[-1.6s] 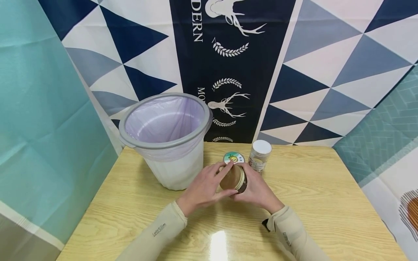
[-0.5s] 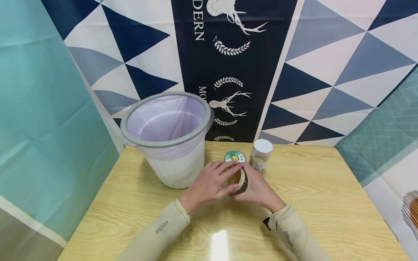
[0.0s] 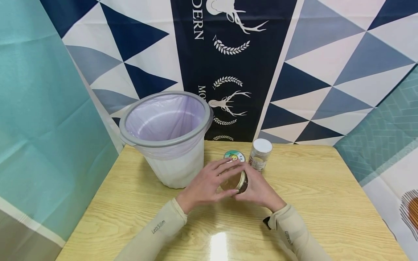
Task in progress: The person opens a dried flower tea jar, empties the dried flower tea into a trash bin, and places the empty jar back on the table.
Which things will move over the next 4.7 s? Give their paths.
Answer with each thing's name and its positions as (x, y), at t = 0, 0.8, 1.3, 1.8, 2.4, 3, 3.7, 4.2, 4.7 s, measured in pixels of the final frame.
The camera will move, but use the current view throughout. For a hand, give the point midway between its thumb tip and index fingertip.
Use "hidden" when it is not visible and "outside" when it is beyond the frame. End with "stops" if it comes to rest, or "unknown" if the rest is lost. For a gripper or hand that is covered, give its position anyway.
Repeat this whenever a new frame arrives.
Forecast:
left hand: (248, 179) (246, 175) (249, 183) (249, 178) (248, 180) (248, 182) (250, 177) (246, 175) (242, 171)

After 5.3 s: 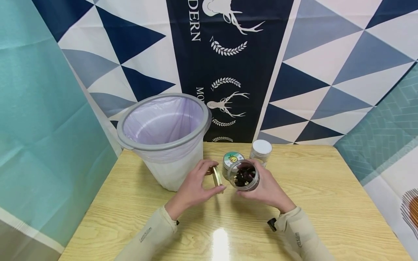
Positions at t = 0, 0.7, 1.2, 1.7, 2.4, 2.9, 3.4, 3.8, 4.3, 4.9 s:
short clear plastic jar: (244, 175) (248, 170) (257, 169) (255, 171) (255, 170) (255, 170) (259, 159) (252, 127) (237, 123) (223, 96)
gold metal jar lid: (217, 178) (211, 191) (207, 198) (205, 202) stops
dark dried flower tea: (246, 176) (249, 171) (257, 170) (255, 171) (255, 171) (255, 171) (259, 160) (252, 129) (238, 125) (224, 99)
left hand: (229, 176) (220, 191) (216, 195) (211, 200) (210, 202) (212, 197) (158, 132) (135, 108) (134, 114) (142, 112)
right hand: (246, 177) (249, 170) (256, 170) (255, 172) (255, 172) (255, 171) (259, 160) (253, 131) (239, 126) (225, 101)

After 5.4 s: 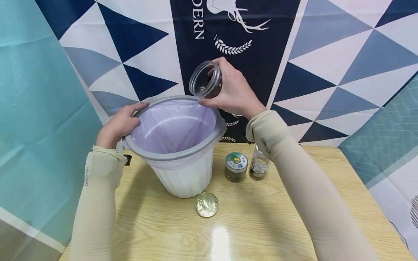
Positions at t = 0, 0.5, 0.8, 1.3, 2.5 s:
short clear plastic jar: (206, 80) (197, 82) (197, 80) (195, 78) (188, 76)
dark dried flower tea: (210, 87) (203, 89) (203, 89) (200, 88) hidden
right hand: (212, 85) (204, 85) (204, 82) (204, 78) (197, 68)

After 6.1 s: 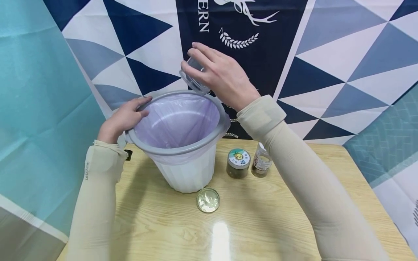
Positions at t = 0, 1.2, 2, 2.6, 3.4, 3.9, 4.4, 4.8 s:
short clear plastic jar: (196, 76) (229, 94) (276, 107) (302, 110) (310, 126) (312, 139) (309, 149) (300, 159)
left hand: (156, 103) (219, 114) (265, 133) (282, 131) (298, 144) (306, 157) (303, 165) (297, 174)
right hand: (203, 64) (231, 94) (274, 107) (300, 107) (311, 122) (313, 136) (309, 147) (301, 157)

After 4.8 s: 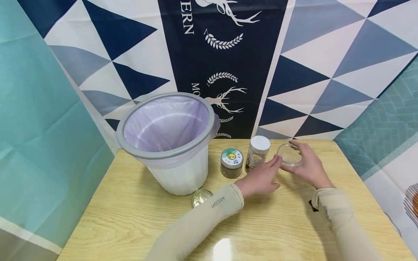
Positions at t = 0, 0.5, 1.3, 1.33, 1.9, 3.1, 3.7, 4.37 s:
short clear plastic jar: (289, 156) (286, 163) (285, 167) stops
tall labeled jar with white lid: (257, 154) (257, 154) (257, 154) (257, 154) (257, 154) (255, 154) (260, 149) (246, 159)
left hand: (288, 170) (284, 177) (283, 178) (283, 178) (282, 178) (253, 154) (251, 142) (257, 152)
right hand: (292, 154) (288, 162) (287, 166) (287, 166) (288, 165) (258, 155) (262, 150) (250, 163)

